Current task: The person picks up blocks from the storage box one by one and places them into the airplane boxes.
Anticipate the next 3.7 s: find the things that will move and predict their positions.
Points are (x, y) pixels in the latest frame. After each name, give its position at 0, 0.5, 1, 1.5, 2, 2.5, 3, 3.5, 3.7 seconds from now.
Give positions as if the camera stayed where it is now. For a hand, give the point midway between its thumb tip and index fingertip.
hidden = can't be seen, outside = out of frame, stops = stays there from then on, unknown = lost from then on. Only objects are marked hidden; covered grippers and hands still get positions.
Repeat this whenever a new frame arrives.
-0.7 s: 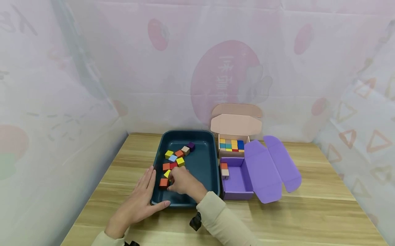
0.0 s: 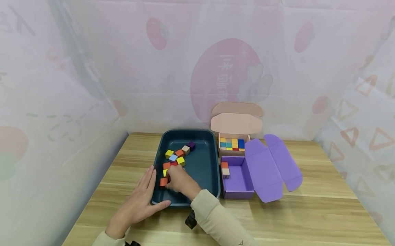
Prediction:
orange cube: (164, 182) (176, 179) (209, 172) (230, 173) (228, 180) stops
right hand: (161, 184) (173, 179) (206, 173) (227, 175) (225, 181) (225, 179) (225, 177) (207, 158) (194, 155)

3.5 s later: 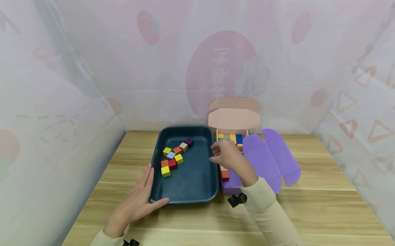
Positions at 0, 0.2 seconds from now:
right hand: (205, 155) (191, 153)

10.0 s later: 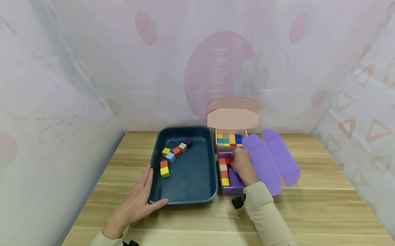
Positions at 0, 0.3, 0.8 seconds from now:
right hand: (227, 160) (226, 160) (219, 155)

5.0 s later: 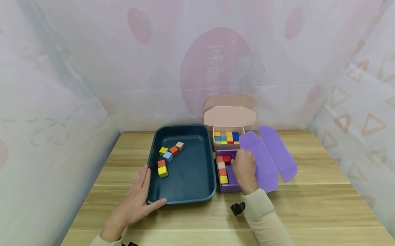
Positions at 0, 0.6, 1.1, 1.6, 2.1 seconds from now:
right hand: (229, 158) (229, 160) (230, 161) (229, 160) (211, 154)

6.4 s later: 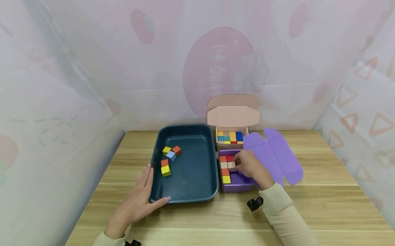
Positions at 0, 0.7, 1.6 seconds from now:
right hand: (227, 166) (228, 165) (210, 157)

